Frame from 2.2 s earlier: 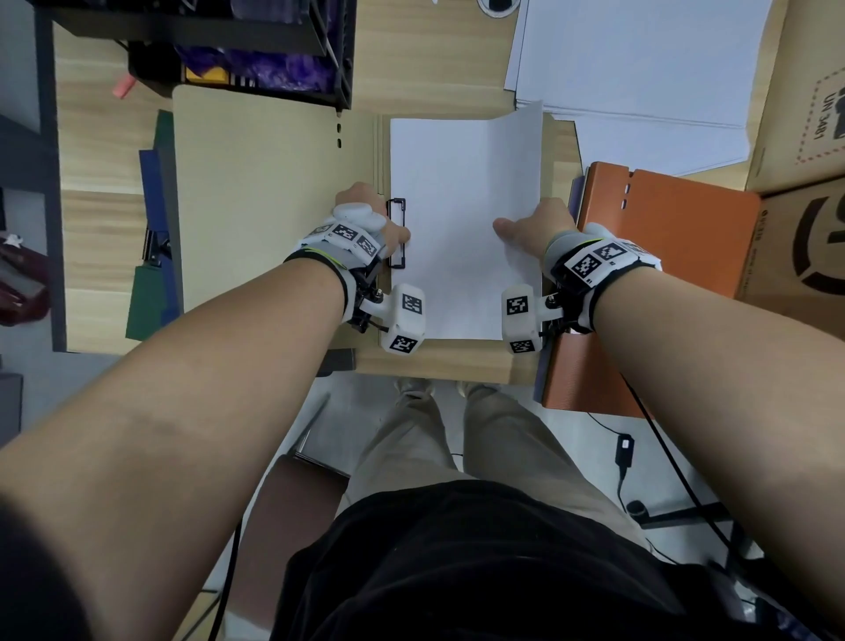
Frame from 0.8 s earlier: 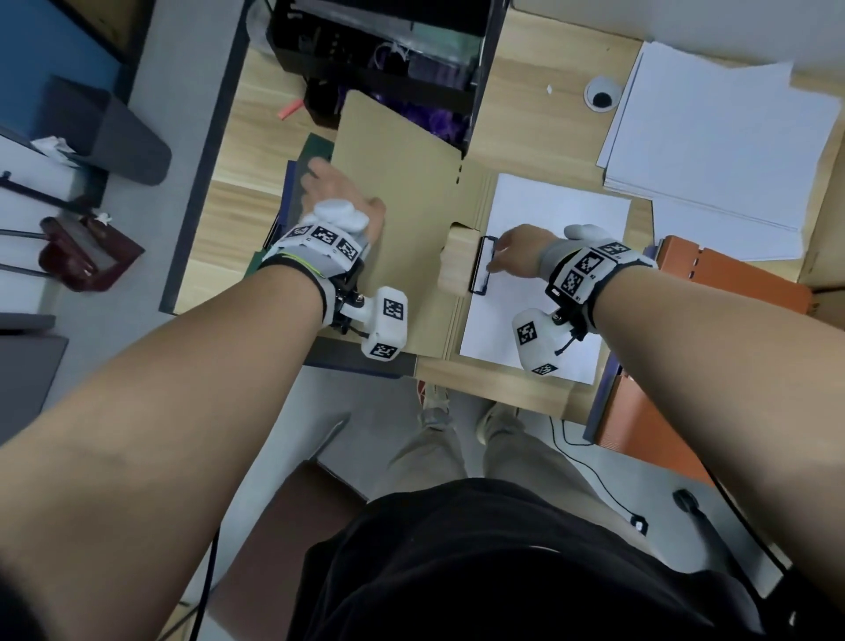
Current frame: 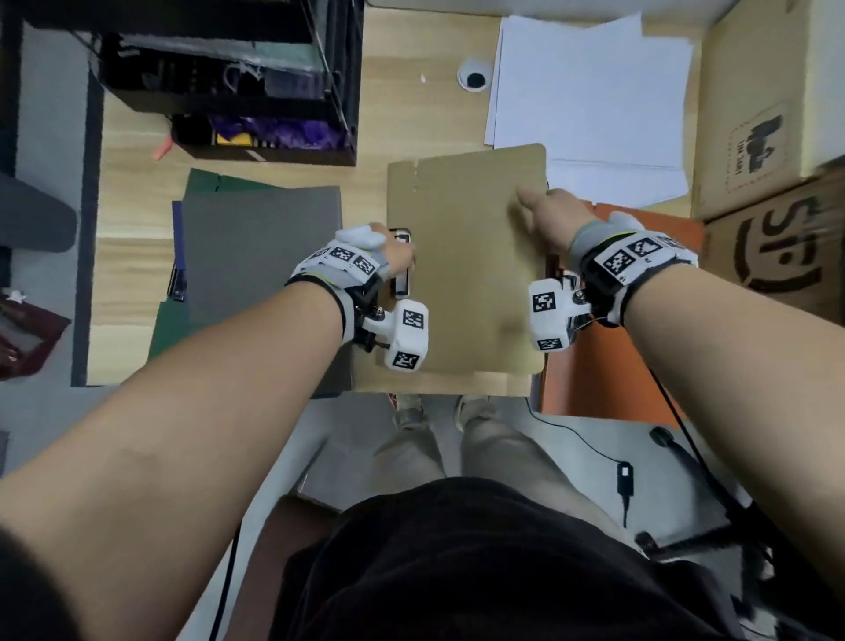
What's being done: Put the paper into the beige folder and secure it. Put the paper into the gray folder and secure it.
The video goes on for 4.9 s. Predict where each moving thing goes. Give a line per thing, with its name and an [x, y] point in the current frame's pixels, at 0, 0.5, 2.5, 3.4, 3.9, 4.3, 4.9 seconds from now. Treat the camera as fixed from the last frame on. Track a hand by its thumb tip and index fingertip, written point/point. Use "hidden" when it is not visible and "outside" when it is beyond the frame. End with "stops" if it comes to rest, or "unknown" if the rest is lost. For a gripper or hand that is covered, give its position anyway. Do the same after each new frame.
beige folder: [467, 258] [464, 258] [635, 267] stops
gray folder: [257, 258] [257, 258] [257, 258] [311, 278] [441, 240] [470, 252] [425, 264]
left hand: [411, 245]/[393, 253] [438, 230]/[403, 267] [397, 231]/[387, 229] [274, 269]/[221, 267] [434, 204]/[405, 223] [426, 211]/[427, 215] [366, 254]/[364, 251]
right hand: [514, 190]/[520, 211] [526, 236]/[517, 234] [468, 214]/[467, 221] [348, 264]/[362, 265] [469, 212]/[486, 195] [465, 180]/[461, 191] [473, 255]/[480, 258]

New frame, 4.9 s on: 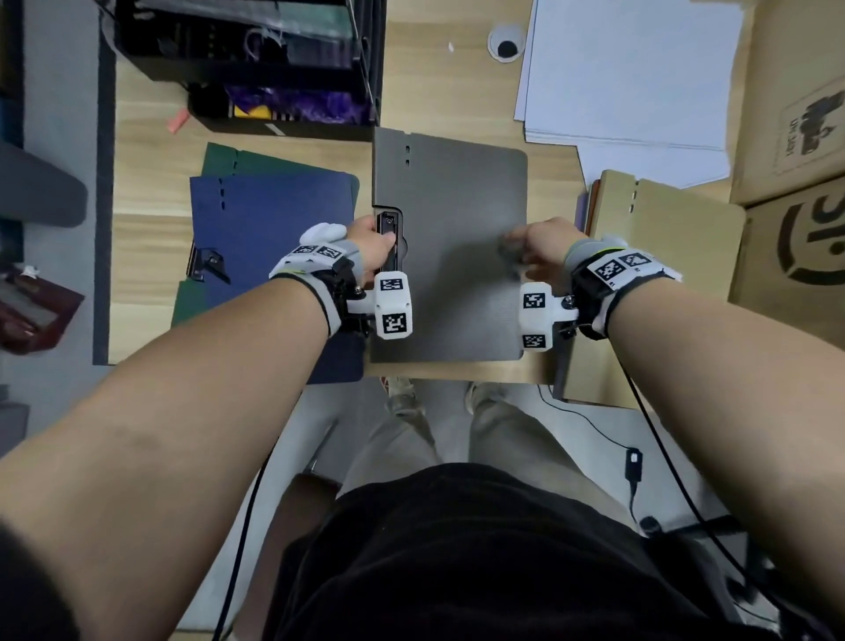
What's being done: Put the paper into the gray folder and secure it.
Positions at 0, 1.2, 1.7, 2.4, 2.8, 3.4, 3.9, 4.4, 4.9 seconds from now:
gray folder: [449, 247] [436, 250] [385, 256] [406, 290] stops
white paper sheets: [631, 73] [631, 73] [631, 73] [631, 73] [631, 73] [627, 65] [620, 10] [546, 21] [513, 46]
left hand: [389, 236]/[386, 233] [342, 91]/[325, 44] [321, 228]/[321, 236] [493, 160]/[487, 148] [548, 151]/[516, 143] [571, 85]/[554, 95] [543, 45]/[565, 13] outside [422, 61]/[419, 18]
right hand: [501, 239]/[507, 242] [434, 134]/[416, 189] [439, 244]/[452, 244] [596, 139]/[590, 142] [614, 133]/[592, 145] [623, 124]/[601, 133] [640, 87]/[617, 72] [616, 5]/outside [566, 95]/[573, 91]

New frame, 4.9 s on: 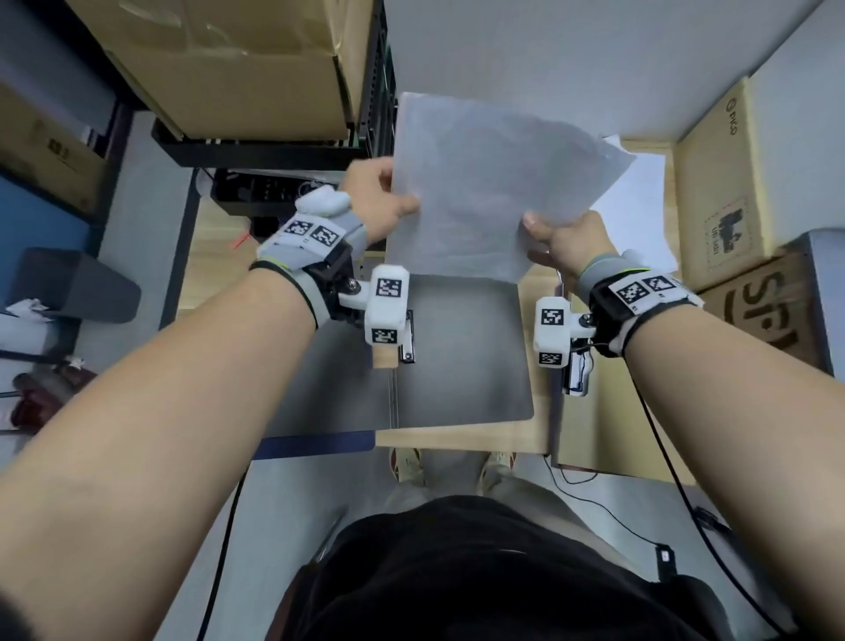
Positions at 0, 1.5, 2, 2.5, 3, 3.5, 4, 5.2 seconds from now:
gray folder: [403, 363] [403, 363] [403, 363] [348, 317] [349, 312] [352, 312] [354, 313] [378, 335]
white paper sheets: [486, 188] [476, 236] [468, 314] [470, 331] [468, 327] [461, 327] stops
left hand: [419, 203]/[416, 178] [417, 226]/[420, 227] [410, 309]/[409, 310] [407, 334]/[394, 334] [404, 336]/[400, 335] [404, 342]/[401, 338] [417, 335]/[397, 336] [370, 337]/[324, 316]
right hand: [523, 219]/[529, 216] [512, 230]/[516, 237] [504, 303]/[523, 317] [503, 327]/[519, 333] [497, 321]/[515, 336] [490, 321]/[513, 329] [477, 327]/[504, 333] [442, 304]/[443, 281]

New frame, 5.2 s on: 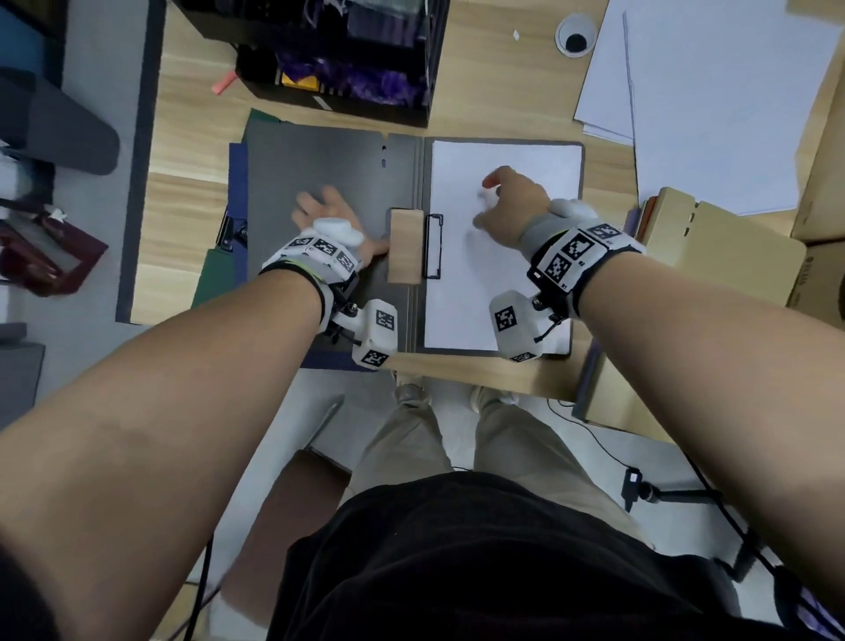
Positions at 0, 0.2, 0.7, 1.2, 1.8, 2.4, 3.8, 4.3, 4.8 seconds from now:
gray folder: [396, 238] [372, 245] [345, 251] [421, 240] [507, 249] [501, 242] [708, 331] [728, 261] [728, 261]
white paper sheets: [502, 247] [503, 245] [500, 242] [513, 265] hidden hidden hidden hidden hidden
dark blue folder: [238, 198] [238, 198] [238, 198] [238, 198] [238, 198] [238, 198] [238, 198] [238, 198] [316, 252]
left hand: [389, 244]/[334, 208] [335, 265]/[277, 229] [295, 234]/[229, 210] [424, 70]/[417, 170] [465, 243]/[430, 224] [494, 188]/[438, 220] [649, 289]/[630, 275] [533, 199]/[538, 199] [290, 260]/[246, 231]
right hand: [485, 214]/[490, 182] [441, 240]/[447, 224] [431, 266]/[444, 247] [459, 119]/[459, 170] [558, 222]/[574, 225] [544, 231]/[568, 222] [744, 286]/[787, 292] [623, 205]/[610, 211] [406, 243]/[419, 251]

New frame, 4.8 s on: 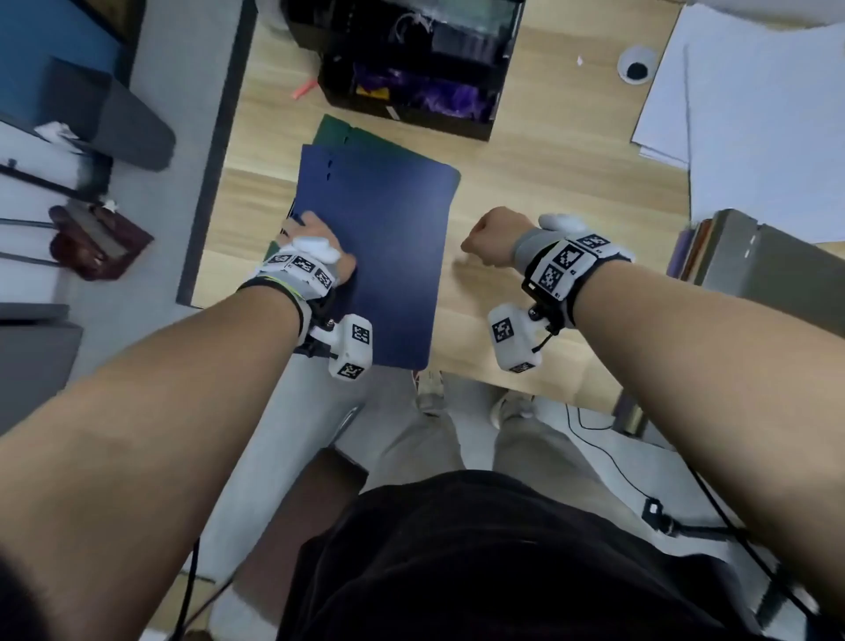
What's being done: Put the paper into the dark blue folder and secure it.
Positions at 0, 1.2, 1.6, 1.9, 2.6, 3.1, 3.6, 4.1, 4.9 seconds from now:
dark blue folder: [372, 251] [538, 256] [562, 247] [553, 232] [470, 253] [474, 272] [479, 260] [532, 291] [532, 291]
left hand: [348, 257]/[309, 227] [468, 246]/[467, 241] [509, 236]/[481, 234] [537, 202]/[498, 230] [410, 195]/[407, 190] [352, 240]/[332, 238] [418, 245]/[428, 208] [546, 202]/[547, 193] [709, 183]/[687, 184]
right hand: [464, 246]/[473, 255] [596, 246]/[603, 250] [643, 199]/[636, 225] [665, 98]/[623, 189] [438, 182]/[445, 212] [514, 245]/[527, 247] [514, 229]/[528, 201] [651, 159]/[661, 145] unknown

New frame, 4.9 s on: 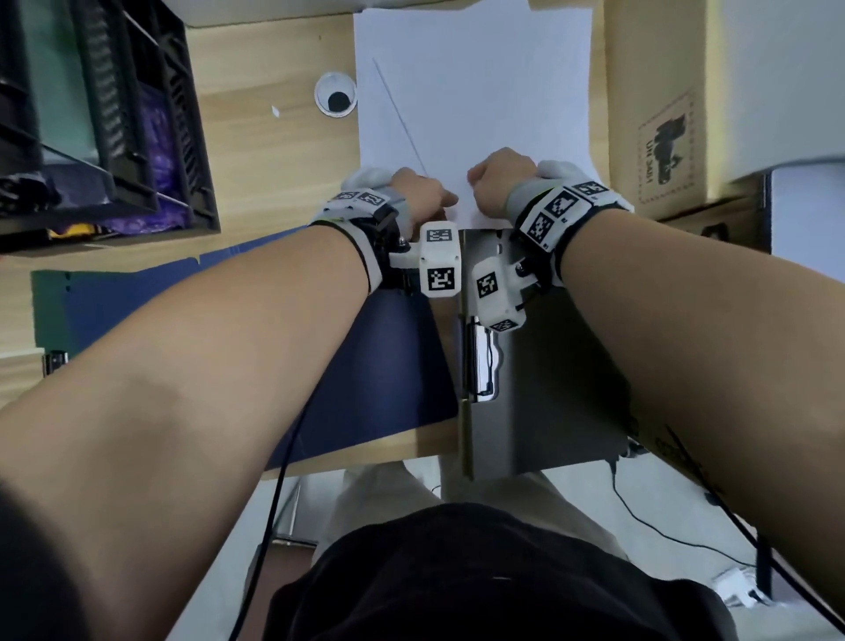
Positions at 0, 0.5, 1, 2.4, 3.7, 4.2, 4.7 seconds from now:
dark blue folder: [357, 363] [357, 363] [357, 363] [357, 363] [204, 332] stops
white paper sheets: [486, 112] [502, 108] [476, 89] [293, 223] [372, 304] [367, 306] [362, 308]
left hand: [449, 196]/[438, 197] [450, 160]/[416, 139] [425, 136]/[432, 129] [195, 274]/[188, 247] [290, 345]/[262, 358] [289, 345]/[261, 351] [287, 353]/[273, 358]

